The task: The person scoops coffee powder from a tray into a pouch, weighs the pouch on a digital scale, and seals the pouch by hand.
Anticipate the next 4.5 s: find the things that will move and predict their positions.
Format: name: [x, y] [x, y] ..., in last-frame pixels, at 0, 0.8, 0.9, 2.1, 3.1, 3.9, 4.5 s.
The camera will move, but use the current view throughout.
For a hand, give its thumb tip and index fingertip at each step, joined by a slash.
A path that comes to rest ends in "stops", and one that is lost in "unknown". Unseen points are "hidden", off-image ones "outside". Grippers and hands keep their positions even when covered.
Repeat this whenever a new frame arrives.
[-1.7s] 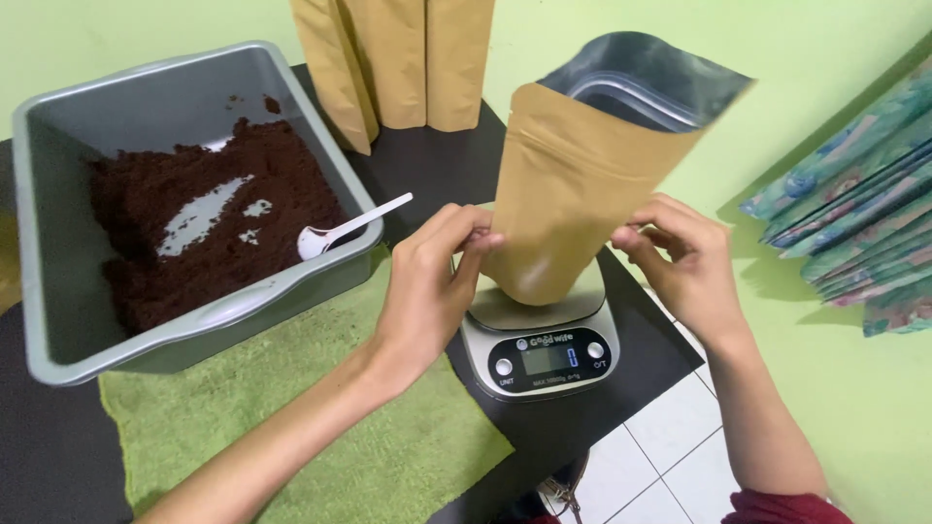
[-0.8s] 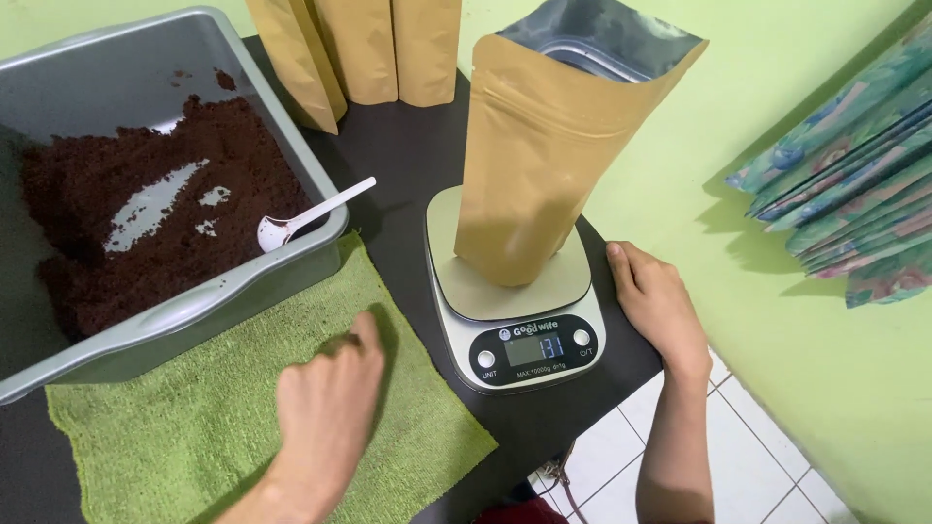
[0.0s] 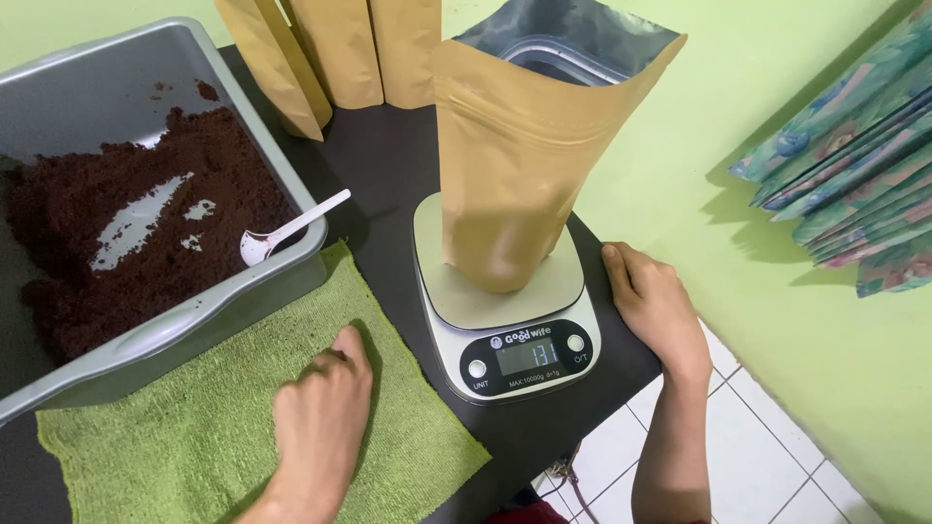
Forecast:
brown kraft stand-up pouch: [527, 157] [536, 157] [536, 158] [264, 389] [291, 412] [218, 476] [231, 514]
left hand: [346, 353]/[329, 375] [326, 402]/[319, 385] [316, 411]/[288, 419] [262, 508]/[212, 363] [257, 445]/[266, 425] [174, 498]/[176, 449] outside/[178, 519]
right hand: [609, 248]/[622, 287] [585, 207]/[572, 176] [572, 202]/[578, 201] [299, 472]/[283, 352] [316, 429]/[298, 415] [260, 423]/[255, 399] [276, 458]/[282, 442]

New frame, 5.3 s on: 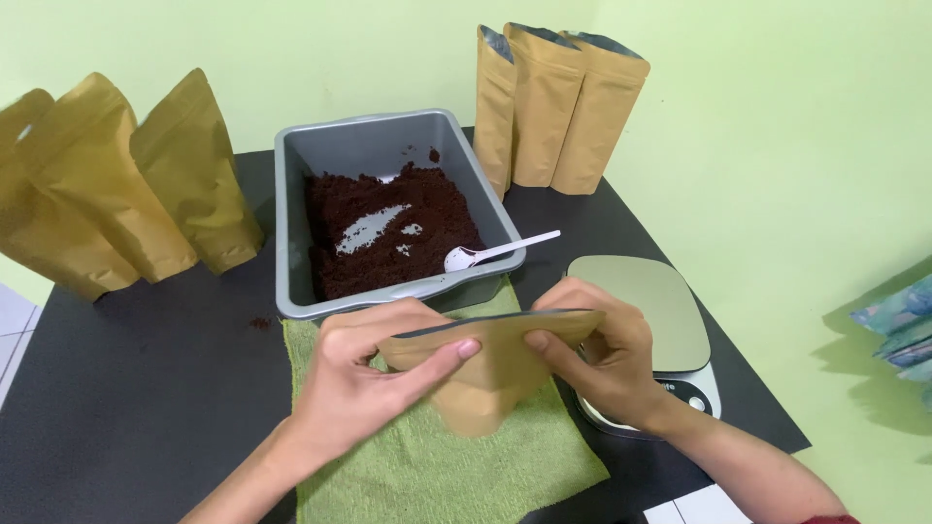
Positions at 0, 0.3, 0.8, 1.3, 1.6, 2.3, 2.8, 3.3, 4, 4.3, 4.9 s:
brown kraft stand-up pouch: [485, 367] [485, 367] [487, 367] [484, 361] [486, 359] [486, 349] [483, 352] [121, 283] outside stops
brown kraft stand-up pouch: [494, 111] [494, 111] [494, 111] [494, 111] [494, 111] [494, 111] [494, 111] [494, 111] [494, 111] [490, 110] [268, 92]
left hand: [475, 352]/[468, 340] [471, 352]/[465, 337] [454, 345]/[460, 336] [433, 335]/[442, 343] [417, 324]/[424, 346] [456, 335]/[446, 332] [469, 349]/[466, 328] [66, 270]/[56, 261] unknown
right hand: [533, 335]/[536, 331] [534, 333]/[531, 327] [550, 329]/[550, 328] [560, 323]/[558, 331] [570, 313]/[574, 325] [535, 328]/[531, 316] [515, 333]/[523, 330] [607, 310]/[590, 294] [573, 131]/[565, 115] [489, 88]/[503, 44] [323, 85]/[364, 77]

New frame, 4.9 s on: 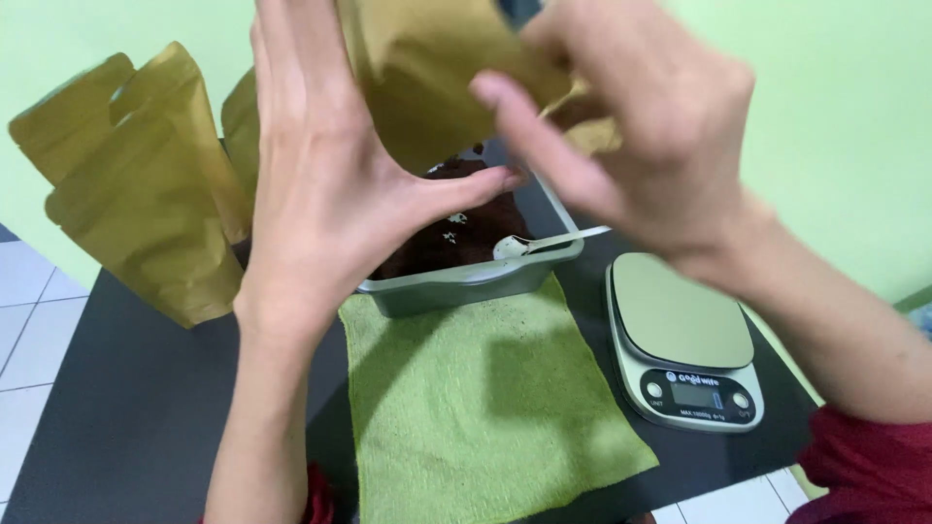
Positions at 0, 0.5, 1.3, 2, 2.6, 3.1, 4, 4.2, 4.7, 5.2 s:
brown kraft stand-up pouch: [437, 73] [277, 99] [163, 61] [185, 68] [240, 82] [238, 81] [333, 193] [332, 206] [329, 214] [350, 202]
white plastic spoon: [543, 243] [540, 246] [458, 163] [467, 149] [456, 228] [442, 212] [448, 233] [468, 218] [527, 167] [466, 142]
left hand: [520, 163]/outside [333, 60]/outside [267, 48]/outside [291, 49]/outside [348, 67]/outside [349, 71]/outside [421, 223]/[376, 117] [424, 230]/[389, 132] [412, 247]/[393, 151] [428, 232]/[408, 139]
right hand: [488, 70]/[532, 64] [515, 228]/[520, 226] [465, 169]/[471, 171] [487, 152]/[475, 146] [459, 213]/[461, 222] [448, 199]/[454, 211] [447, 227]/[471, 229] [475, 205]/[486, 222] [546, 157]/[557, 178] [459, 139]/[497, 152]

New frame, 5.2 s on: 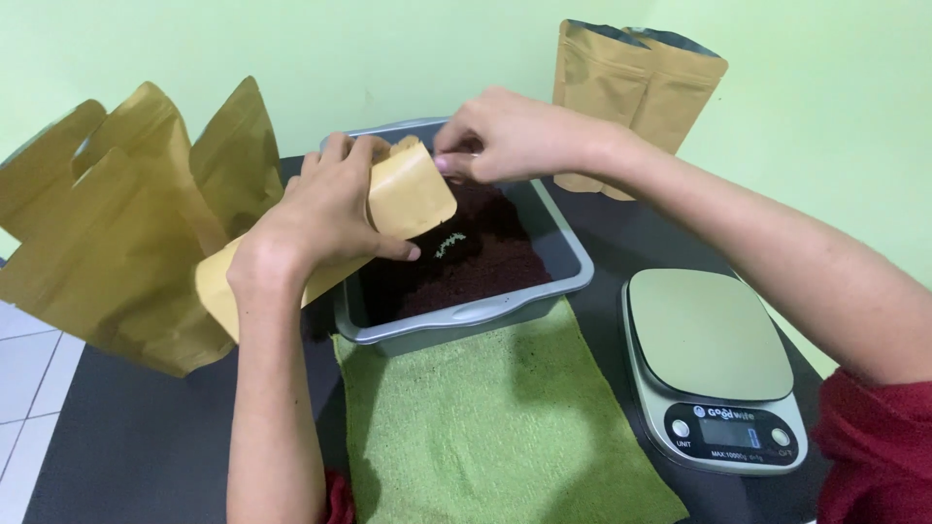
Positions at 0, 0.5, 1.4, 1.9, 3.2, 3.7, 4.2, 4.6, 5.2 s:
brown kraft stand-up pouch: [332, 236] [299, 222] [315, 224] [315, 239] [314, 229] [324, 235] [324, 245] [327, 249] [327, 231]
white plastic spoon: [454, 160] [483, 130] [438, 252] [499, 200] [524, 208] [470, 261] [486, 235] [534, 170] [441, 145]
left hand: [415, 264]/[389, 165] [387, 238]/[333, 133] [404, 250]/[357, 155] [402, 261]/[368, 164] [401, 250]/[354, 154] [408, 258]/[363, 165] [409, 269]/[375, 166] [415, 269]/[383, 178] [408, 254]/[370, 155]
right hand: [442, 162]/[483, 174] [507, 122]/[505, 131] [451, 241]/[448, 256] [513, 186]/[514, 208] [543, 222]/[548, 190] [477, 249]/[484, 263] [503, 217]/[500, 240] [546, 158]/[554, 176] [425, 160]/[420, 147]

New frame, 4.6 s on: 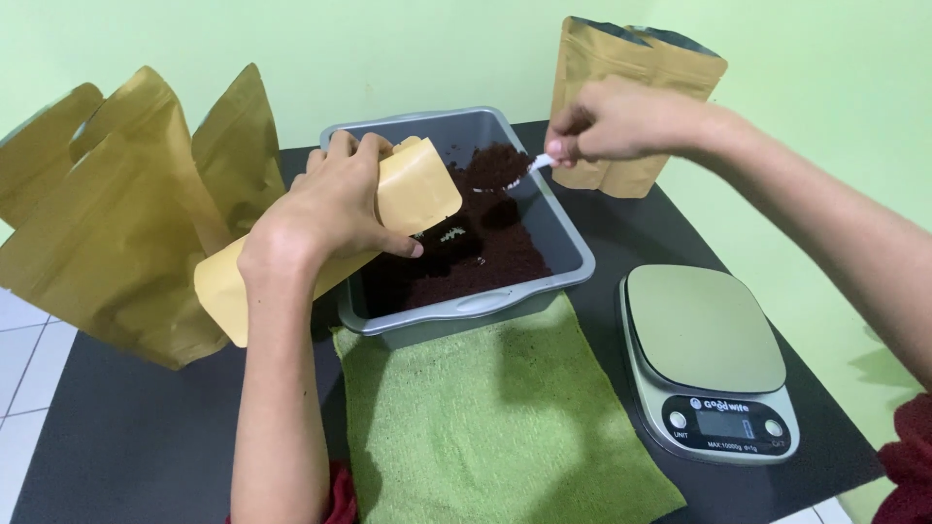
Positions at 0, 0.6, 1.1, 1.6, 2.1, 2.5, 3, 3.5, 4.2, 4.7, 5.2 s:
brown kraft stand-up pouch: [332, 237] [334, 219] [323, 210] [328, 210] [329, 225] [325, 235] [333, 228] [322, 219] [332, 221] [330, 226] [330, 233]
white plastic spoon: [539, 162] [452, 133] [475, 197] [430, 250] [478, 224] [533, 156] [522, 153] [513, 151] [448, 262] [480, 224] [534, 142]
left hand: [421, 258]/[389, 167] [416, 242]/[377, 143] [396, 231]/[344, 132] [406, 238]/[356, 139] [411, 249]/[370, 157] [406, 258]/[372, 169] [415, 254]/[376, 150] [405, 237]/[350, 152] [414, 245]/[364, 146] [417, 250]/[369, 160] [411, 254]/[374, 163]
right hand: [552, 150]/[558, 168] [436, 148]/[430, 134] [501, 194]/[491, 202] [444, 240]/[444, 248] [485, 213]/[496, 228] [543, 145]/[546, 164] [424, 158]/[425, 175] [535, 145]/[537, 152] [447, 254]/[450, 264] [496, 210]/[496, 230] [550, 131]/[568, 155]

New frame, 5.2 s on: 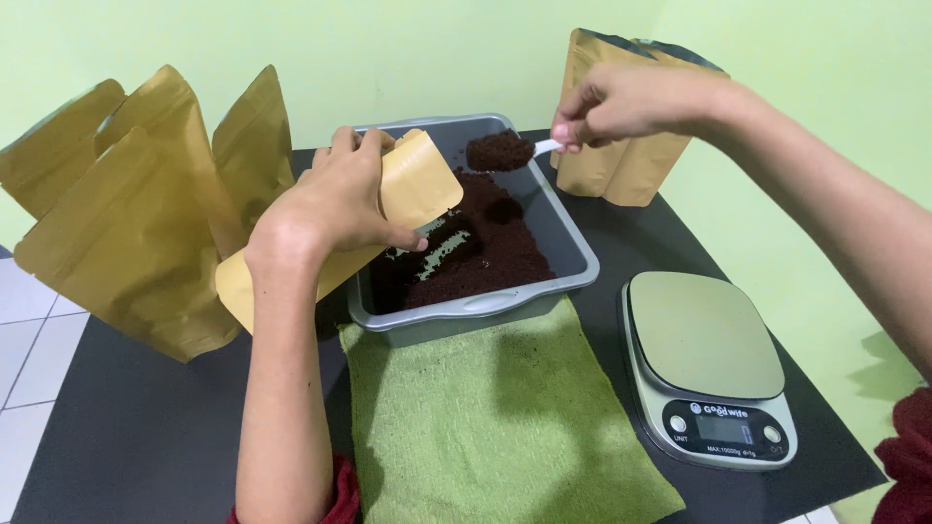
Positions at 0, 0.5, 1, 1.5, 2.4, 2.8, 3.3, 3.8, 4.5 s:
white plastic spoon: [543, 147] [461, 136] [514, 226] [456, 262] [472, 154] [454, 134] [441, 211] [433, 259] [528, 162]
left hand: [421, 253]/[387, 164] [418, 246]/[385, 148] [418, 244]/[369, 164] [418, 247]/[373, 166] [419, 257]/[386, 157] [419, 245]/[374, 159] [410, 247]/[365, 166] [407, 247]/[370, 163] [414, 254]/[379, 167]
right hand: [559, 137]/[576, 161] [435, 157]/[432, 144] [540, 210]/[539, 218] [470, 249]/[463, 258] [491, 140]/[506, 163] [462, 136]/[467, 132] [462, 188]/[463, 188] [454, 247]/[441, 261] [540, 158]/[549, 174]

